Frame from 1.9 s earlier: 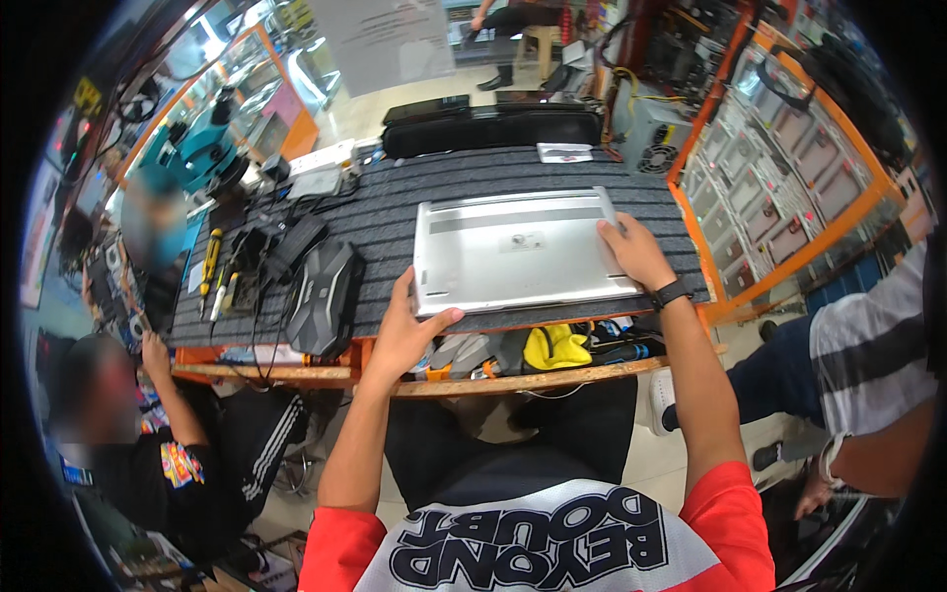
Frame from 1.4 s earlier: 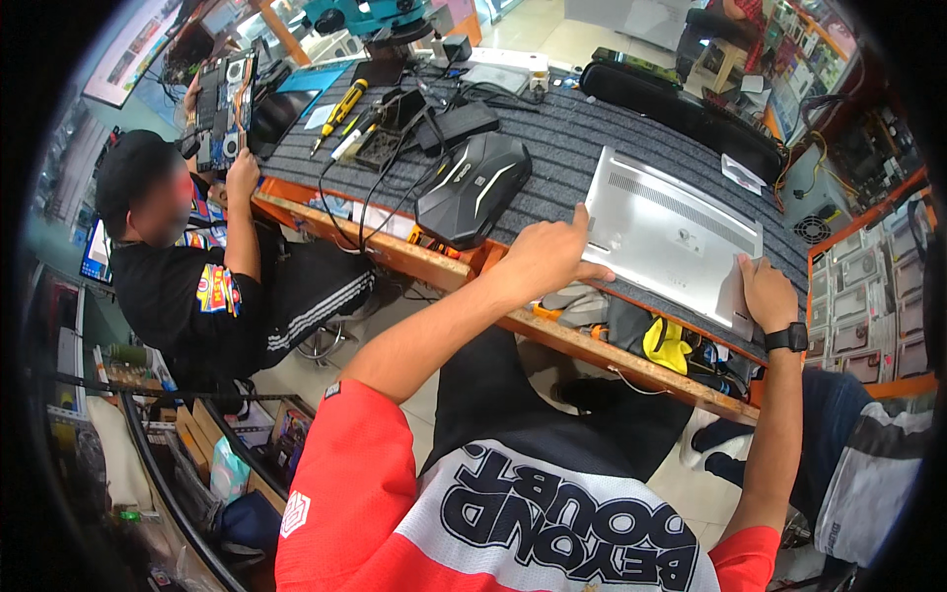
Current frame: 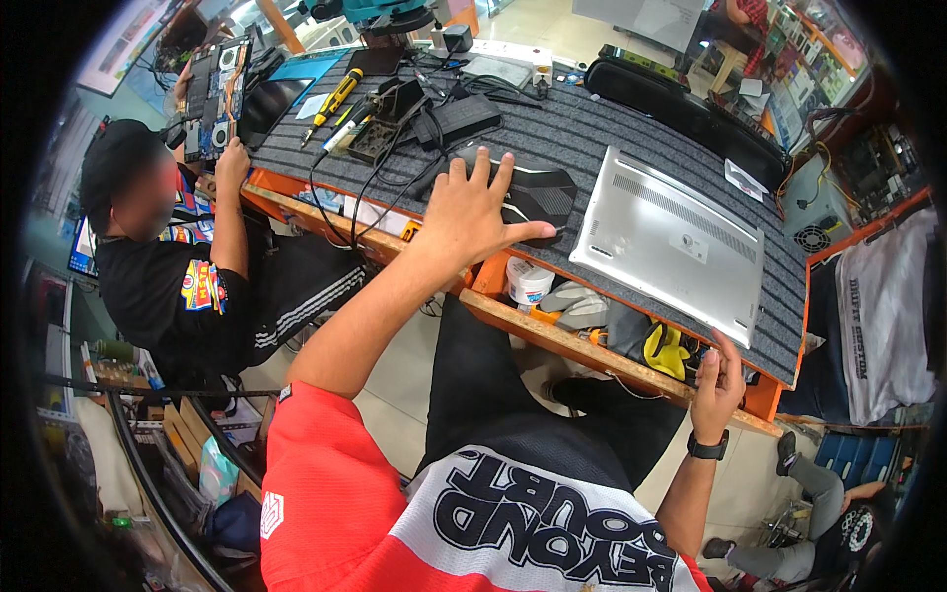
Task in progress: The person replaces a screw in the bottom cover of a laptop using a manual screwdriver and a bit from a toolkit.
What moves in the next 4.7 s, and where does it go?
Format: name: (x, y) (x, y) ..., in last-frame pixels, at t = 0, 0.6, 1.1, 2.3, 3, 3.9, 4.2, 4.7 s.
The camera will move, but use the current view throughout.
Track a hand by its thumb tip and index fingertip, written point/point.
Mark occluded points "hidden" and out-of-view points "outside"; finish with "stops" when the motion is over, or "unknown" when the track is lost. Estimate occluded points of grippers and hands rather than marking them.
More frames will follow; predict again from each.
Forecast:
black and yellow bit case: (518, 189) (512, 182) (511, 180) (487, 191) (495, 190) (495, 190) (493, 207) (500, 203)
black-handled screwdriver: hidden hidden hidden (440, 168) (534, 231) (613, 185) (588, 119) (594, 147)
left hand: (542, 230)/(503, 158) (525, 221)/(474, 160) (526, 232)/(476, 163) (425, 183)/(423, 175) (501, 290)/(503, 263) (451, 252)/(451, 250) (431, 234)/(435, 233) (418, 226)/(422, 226)
right hand: (711, 353)/(717, 330) (709, 354)/(714, 333) (711, 351)/(716, 329) (552, 192)/(542, 167) (512, 269)/(509, 237) (602, 206)/(609, 216) (579, 134)/(596, 158) (584, 160)/(601, 172)

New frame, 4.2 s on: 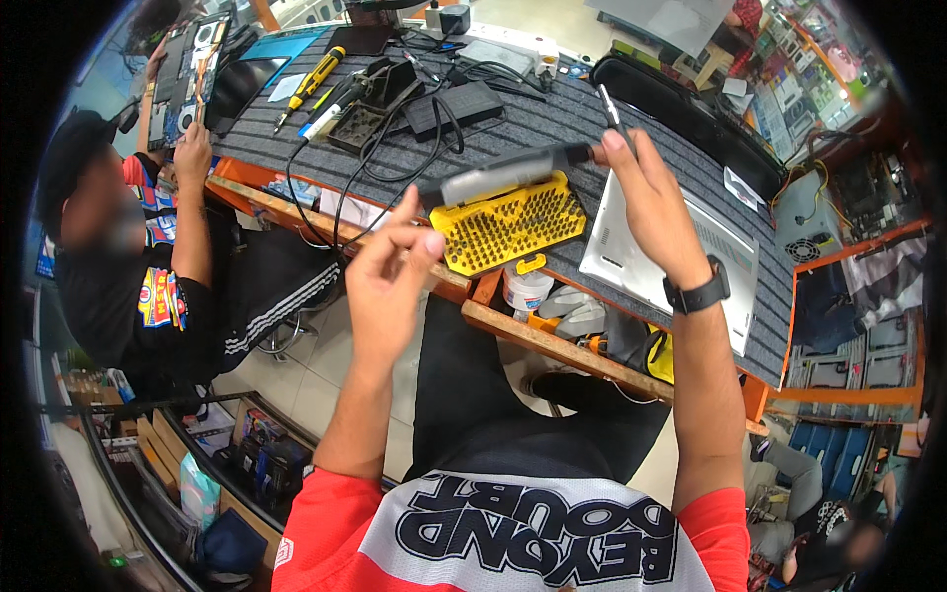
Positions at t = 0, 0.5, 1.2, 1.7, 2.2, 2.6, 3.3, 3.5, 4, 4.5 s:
black and yellow bit case: (503, 210) (509, 205) (511, 205) (511, 205) (523, 194) (551, 197) (553, 197) (561, 196) (561, 212) (562, 180)
black-handled screwdriver: (617, 124) (621, 155) (592, 326) (733, 384) hidden hidden hidden hidden hidden (864, 476)
left hand: (438, 241)/(440, 239) (422, 232)/(425, 231) (526, 280)/(529, 270) (607, 336)/(608, 291) (502, 241)/(501, 164) (517, 231)/(517, 170) (498, 240)/(496, 167) (498, 242)/(495, 164) (498, 231)/(497, 171) (522, 205)/(497, 152)
right hand: (609, 140)/(618, 164) (613, 170)/(623, 181) (594, 355)/(598, 307) (726, 405)/(747, 371) unknown

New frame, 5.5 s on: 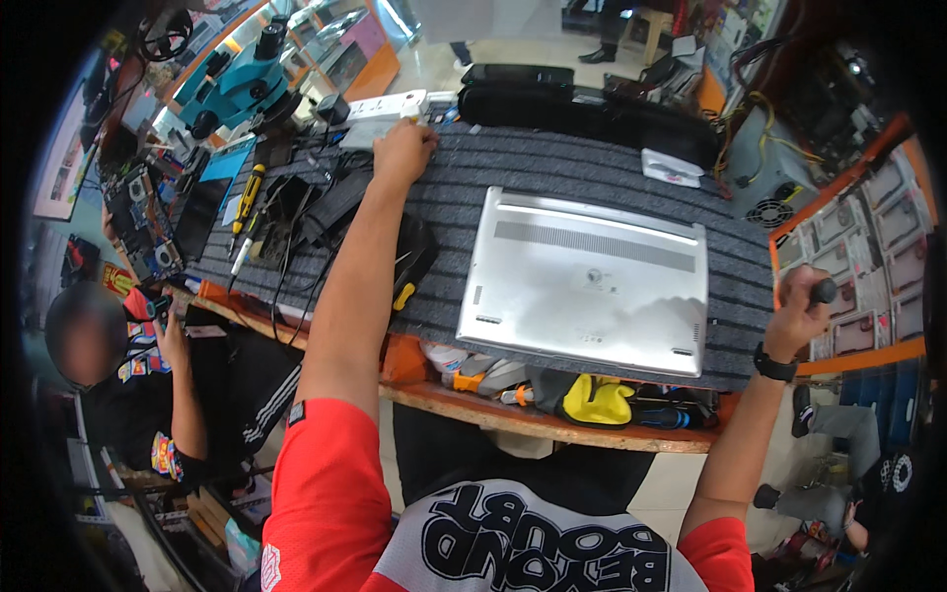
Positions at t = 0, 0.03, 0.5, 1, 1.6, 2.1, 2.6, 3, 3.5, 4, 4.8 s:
black-handled screwdriver: (821, 292) (820, 291) hidden outside outside outside hidden outside (686, 558) outside outside
small screwdriver bit: hidden hidden hidden (750, 568) (765, 568) outside outside outside (526, 510) outside (533, 554)
tiny screw: hidden hidden hidden hidden hidden (407, 120) (432, 186) (468, 281) (536, 454) outside (499, 565)
left hand: (429, 144)/(431, 140) (430, 143)/(432, 139) (422, 143)/(417, 140) (416, 141)/(411, 140) (425, 140)/(415, 137) (434, 121)/(426, 121) (430, 253)/(429, 247) (481, 423)/(473, 415) (507, 466)/(487, 442) outside (486, 561)/(457, 546)

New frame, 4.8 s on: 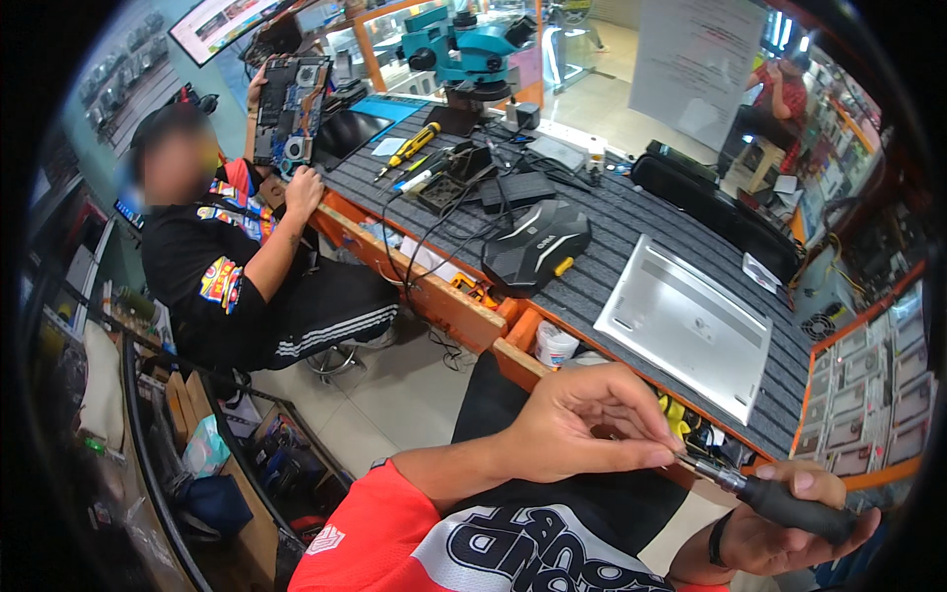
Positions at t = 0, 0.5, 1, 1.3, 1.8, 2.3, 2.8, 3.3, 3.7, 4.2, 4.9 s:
black-handled screwdriver: (777, 500) (809, 401) (772, 339) (792, 337) hidden hidden (777, 408) (733, 339) (723, 330) (751, 315) (814, 319)
small screwdriver bit: (685, 459) (719, 407) (687, 334) (708, 331) (841, 529) (844, 540) (673, 367) (639, 298) (622, 283) (710, 291) hidden
tiny screw: (675, 453) (680, 383) (679, 330) (672, 343) (660, 363) (652, 346) (642, 329) (631, 309) hidden hidden hidden
left hand: (650, 462)/(655, 425) (686, 397)/(700, 374) (670, 332)/(664, 307) (666, 345)/(662, 318) (650, 358)/(646, 333) (657, 365)/(653, 339) (633, 324)/(649, 323) (603, 305)/(610, 283) (597, 292)/(598, 266) (695, 292)/(691, 259) (665, 212)/(679, 208)
right hand: (790, 553)/(877, 504) (848, 396)/(886, 361) (775, 343)/(852, 298) (815, 365)/(870, 314) unknown

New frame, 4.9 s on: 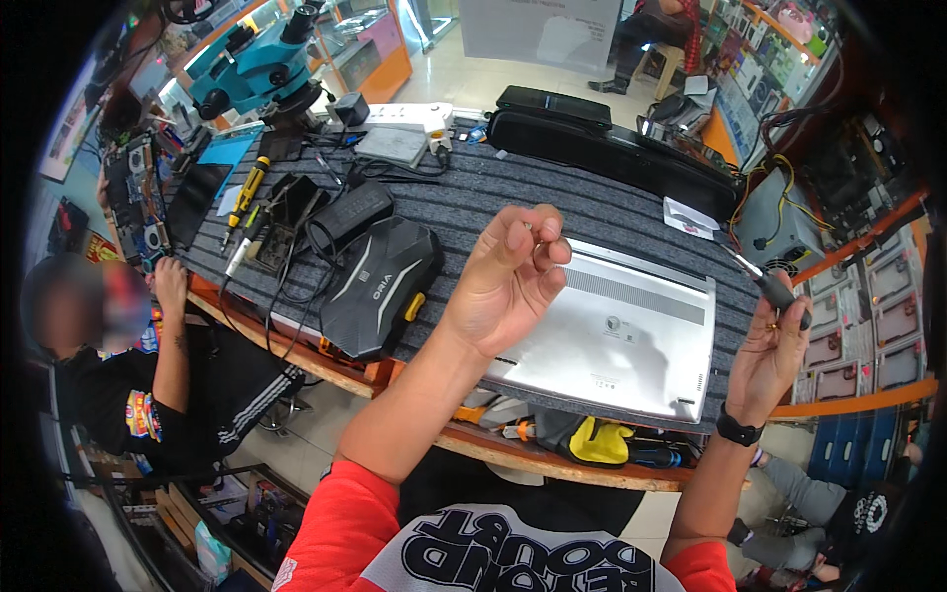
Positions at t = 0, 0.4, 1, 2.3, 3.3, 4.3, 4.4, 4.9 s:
black and yellow bit case: (380, 286) (380, 286) (380, 286) (380, 286) (394, 302) (373, 303) (366, 301) (380, 291)
black-handled screwdriver: (772, 289) (784, 298) (772, 305) (796, 350) hidden (413, 331) (381, 339) (383, 344)
left hand: (503, 231)/(524, 218) (495, 166)/(501, 158) (455, 157)/(454, 153) (574, 421)/(565, 413) (400, 360)/(363, 297) (294, 296)/(329, 296) (294, 298)/(325, 289) (339, 288)/(341, 284)
right hand: (801, 312)/(796, 295) (805, 317)/(801, 302) (798, 323)/(795, 305) (809, 359)/(805, 342) (484, 351)/(456, 316) (410, 342)/(391, 334) (388, 339)/(376, 333) (386, 347)/(376, 337)

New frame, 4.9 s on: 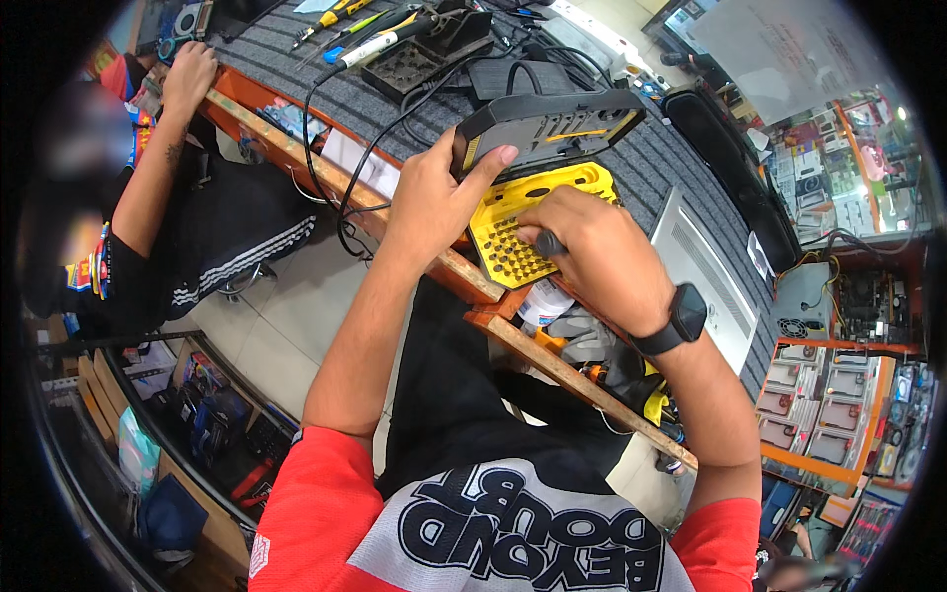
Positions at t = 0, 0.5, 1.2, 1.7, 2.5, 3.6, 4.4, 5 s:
black and yellow bit case: (540, 181) (521, 150) (675, 370) (674, 404) (666, 391) stops
black-handled screwdriver: (547, 243) (678, 285) (697, 501) (689, 510) (684, 495) stops
left hand: (510, 154)/(486, 148) (497, 127)/(482, 121) (711, 347)/(707, 346) (678, 399)/(688, 403) (671, 382)/(680, 379) (673, 376)/(672, 385) stops
right hand: (549, 247)/(540, 231) (641, 267)/(650, 232) (708, 480)/(693, 453) (687, 503)/(675, 479) (680, 483)/(667, 468) stops

